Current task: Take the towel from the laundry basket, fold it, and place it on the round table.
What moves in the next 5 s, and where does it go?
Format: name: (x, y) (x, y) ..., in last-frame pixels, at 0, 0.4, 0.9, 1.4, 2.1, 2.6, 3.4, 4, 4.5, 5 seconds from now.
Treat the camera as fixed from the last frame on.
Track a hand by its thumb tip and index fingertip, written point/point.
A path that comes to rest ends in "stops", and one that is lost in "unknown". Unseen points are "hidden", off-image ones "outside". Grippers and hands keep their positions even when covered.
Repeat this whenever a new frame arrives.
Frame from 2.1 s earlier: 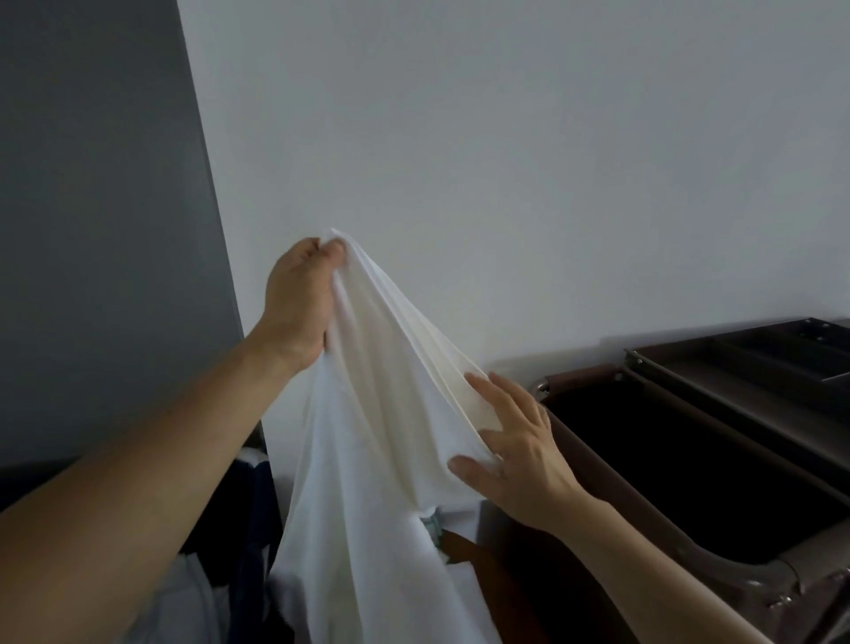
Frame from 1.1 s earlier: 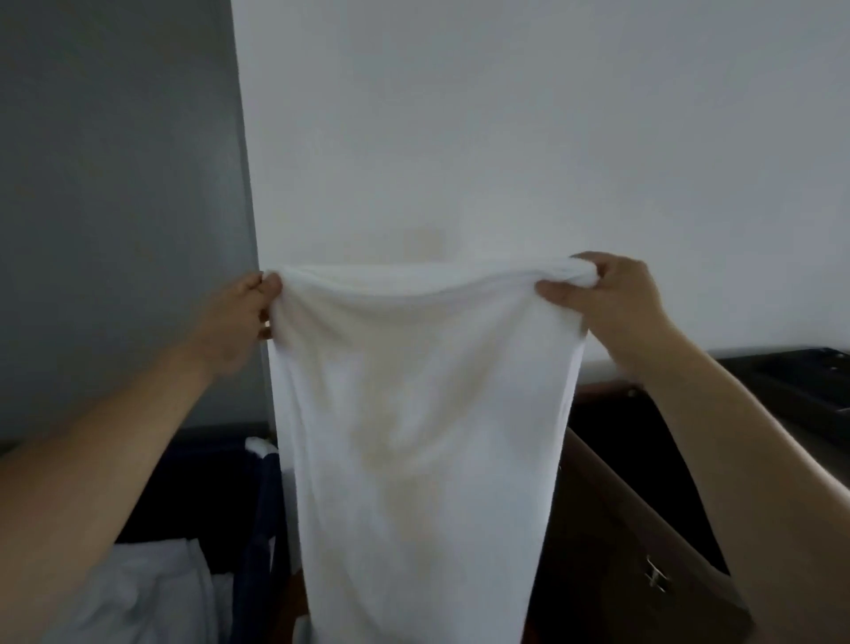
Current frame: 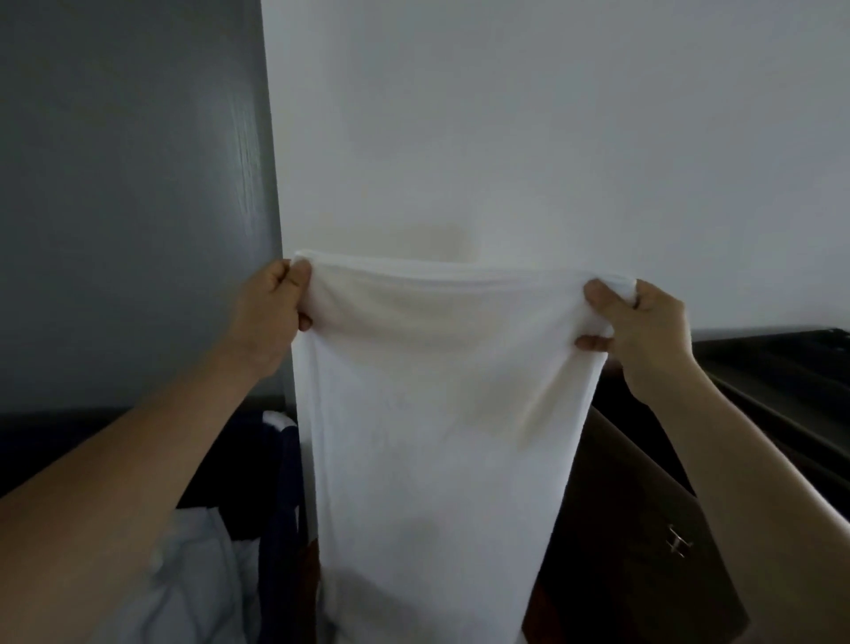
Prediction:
white towel: (445, 438) (453, 392) (485, 348) (506, 630) outside outside outside (414, 591) stops
left hand: (303, 259)/(310, 286) (312, 202)/(322, 218) (319, 199)/(323, 225) (307, 552)/(327, 556) (340, 630)/(347, 640) (342, 567)/(340, 576) (352, 577)/(320, 561) outside/(373, 637) outside (353, 549)/(329, 521)
right hand: (587, 282)/(592, 286) (566, 215)/(573, 230) (599, 221)/(598, 237) (628, 488)/(631, 487) (580, 573)/(584, 585) (478, 550)/(480, 555) (475, 556)/(493, 535) outside/(461, 620) outside (368, 553)/(373, 517)

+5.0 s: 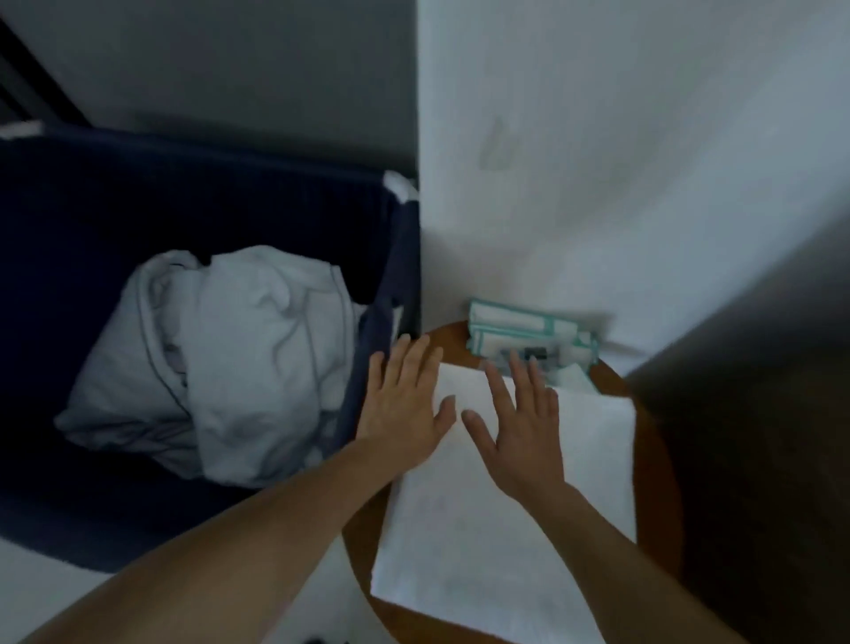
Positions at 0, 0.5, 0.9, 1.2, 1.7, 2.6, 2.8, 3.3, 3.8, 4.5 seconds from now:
white towel: (266, 359) (266, 359) (266, 359) (278, 344) (229, 310) (309, 261) (378, 186) outside (761, 546) (541, 504)
left hand: (452, 393)/(434, 345) (206, 331)/(193, 304) (195, 359)/(188, 341) (209, 364)/(206, 347) (234, 379)/(228, 305) (361, 63)/(359, 33) outside unknown
right hand: (470, 408)/(490, 363) (254, 339)/(275, 288) (229, 397)/(266, 346) (264, 391)/(269, 377) (223, 344)/(215, 332) (326, 187)/(384, 99) outside unknown

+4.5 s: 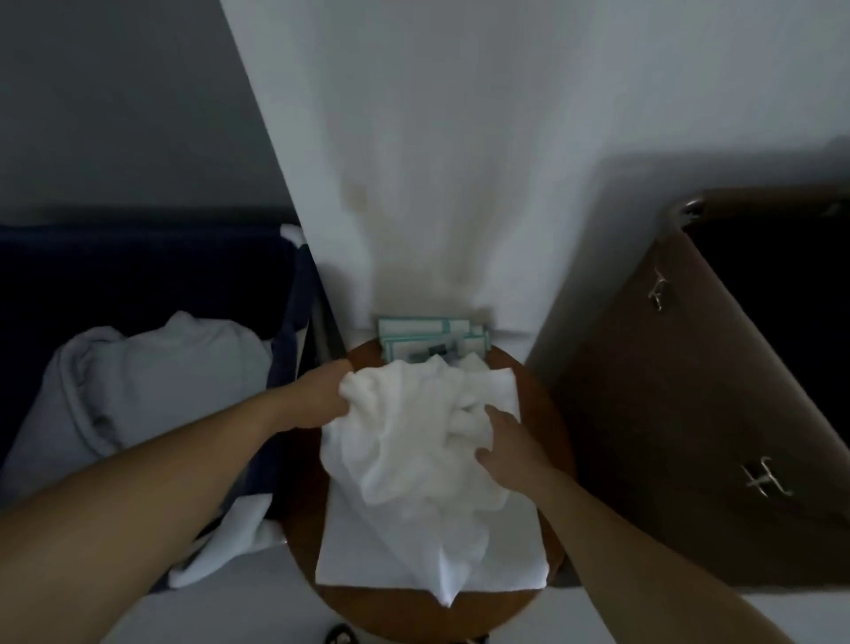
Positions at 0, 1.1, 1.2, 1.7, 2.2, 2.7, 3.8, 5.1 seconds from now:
white towel: (425, 451) (489, 326) (487, 320) (465, 339) (489, 405) (476, 338) (469, 402) (467, 377)
left hand: (355, 406)/(349, 398) (402, 154)/(379, 133) (385, 134)/(359, 108) (393, 243)/(382, 221) (437, 246)/(490, 146) outside (506, 229)/(471, 235) (444, 245)/(436, 242)
right hand: (473, 446)/(486, 405) (541, 332)/(532, 305) (564, 314)/(535, 284) (618, 163)/(602, 164) (476, 190)/(492, 145) (515, 302)/(526, 279) (525, 328)/(535, 326) (574, 294)/(612, 296)

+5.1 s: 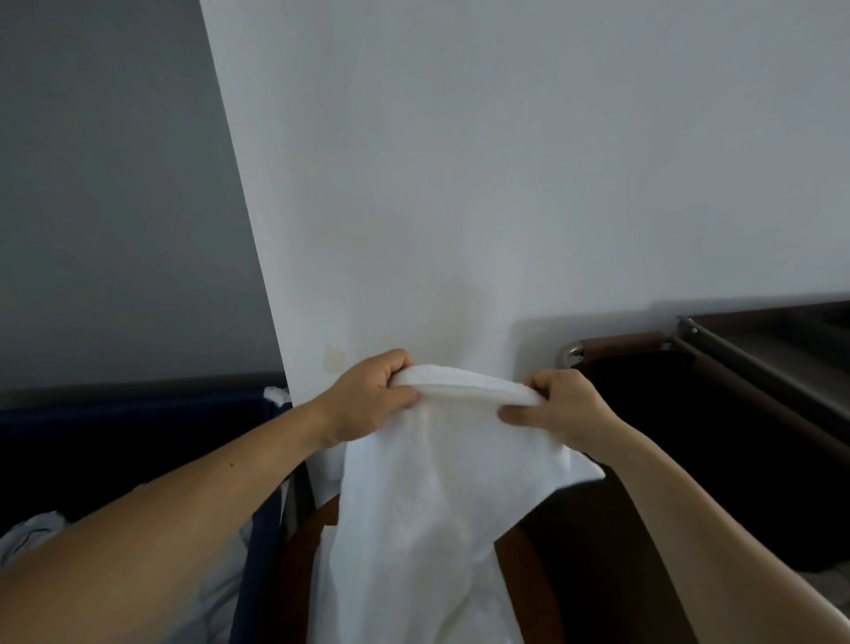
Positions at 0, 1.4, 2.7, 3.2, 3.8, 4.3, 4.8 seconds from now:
white towel: (438, 491) (430, 537) (411, 521) (411, 521) (417, 511) (439, 430) (447, 408)
left hand: (414, 393)/(409, 391) (466, 482)/(464, 419) (447, 392)/(418, 426) (444, 398)/(419, 426) (453, 388)/(447, 401) (409, 351)/(381, 350) (439, 265)/(430, 274)
right hand: (499, 416)/(519, 414) (458, 440)/(476, 432) (450, 383)/(434, 383) (439, 406)/(434, 396) (463, 350)/(454, 358) (486, 204)/(466, 200) (465, 166)/(441, 172)

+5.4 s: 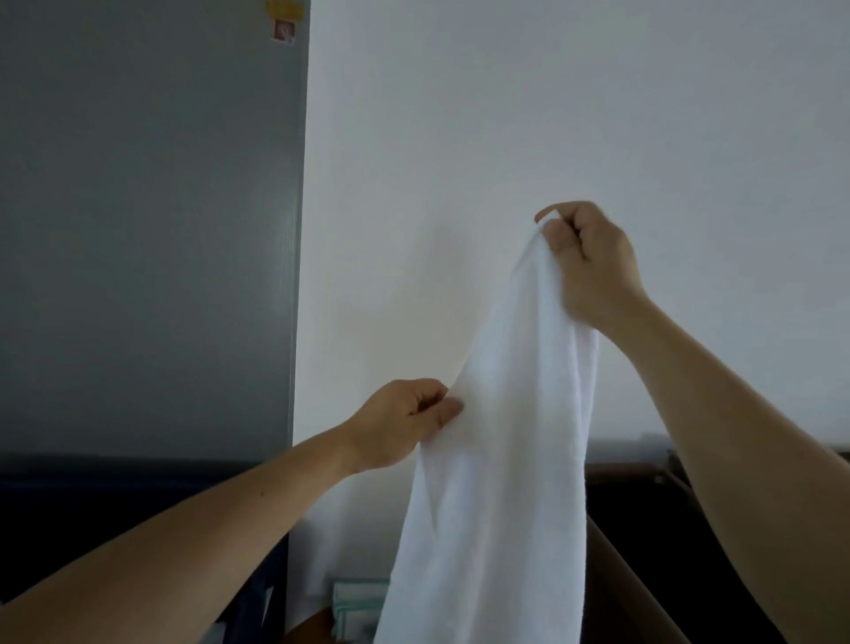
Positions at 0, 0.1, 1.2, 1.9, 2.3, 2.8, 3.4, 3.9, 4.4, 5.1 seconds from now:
white towel: (505, 451) (502, 454) (501, 470) (494, 471) (454, 543) (471, 529) (473, 492) (452, 512) (450, 579) (436, 582)
left hand: (457, 400)/(441, 427) (452, 428)/(433, 447) (395, 441)/(383, 457) (380, 442)/(380, 449) (466, 404)/(455, 418) (431, 426)/(427, 442) (336, 453)/(320, 477) (319, 399)/(330, 407) (449, 424)/(448, 459) (458, 459)/(450, 470)
right hand: (553, 224)/(537, 220) (545, 238)/(528, 237) (628, 225)/(615, 222) (617, 242)/(603, 239) (469, 415)/(461, 416) (509, 362)/(504, 371) (557, 330)/(549, 335) (574, 354)/(564, 358) (470, 424)/(462, 431) (475, 463)/(442, 459)

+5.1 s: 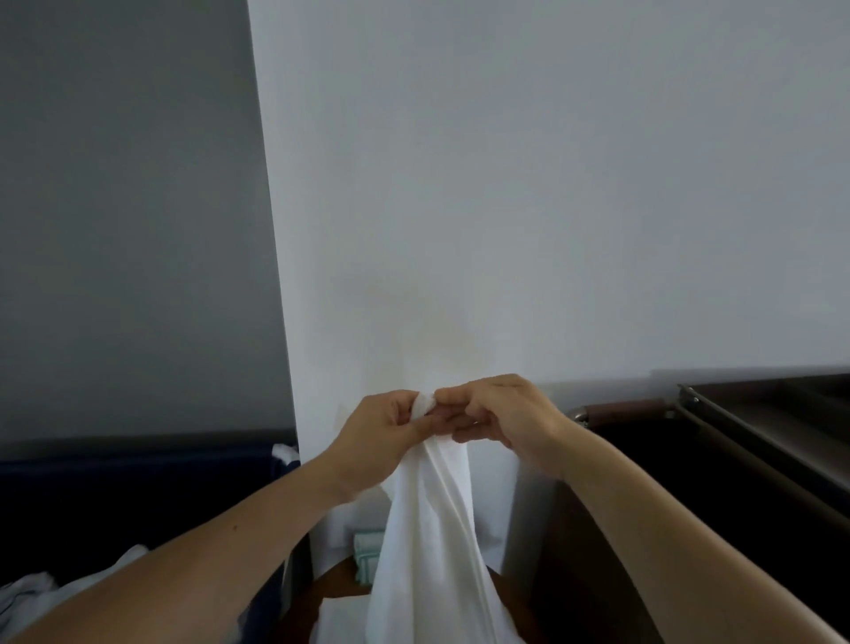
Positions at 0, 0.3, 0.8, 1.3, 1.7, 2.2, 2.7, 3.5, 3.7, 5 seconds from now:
white towel: (432, 538) (449, 493) (453, 419) (410, 440) (412, 458) (402, 442) (389, 450) (402, 462) (404, 456) outside
left hand: (448, 413)/(442, 424) (438, 346)/(452, 350) (410, 196)/(430, 201) (393, 208)/(413, 213) (297, 281)/(297, 291) (242, 268)/(252, 273) (225, 257)/(236, 266) (246, 284)/(256, 293) (269, 273)/(271, 275) outside
right hand: (467, 415)/(431, 414) (467, 401)/(457, 354) (491, 371)/(505, 341) (506, 472)/(497, 408) (546, 382)/(578, 389) (531, 294)/(552, 308) (547, 262)/(553, 271) (551, 291)/(555, 298) (532, 280)/(535, 292) outside

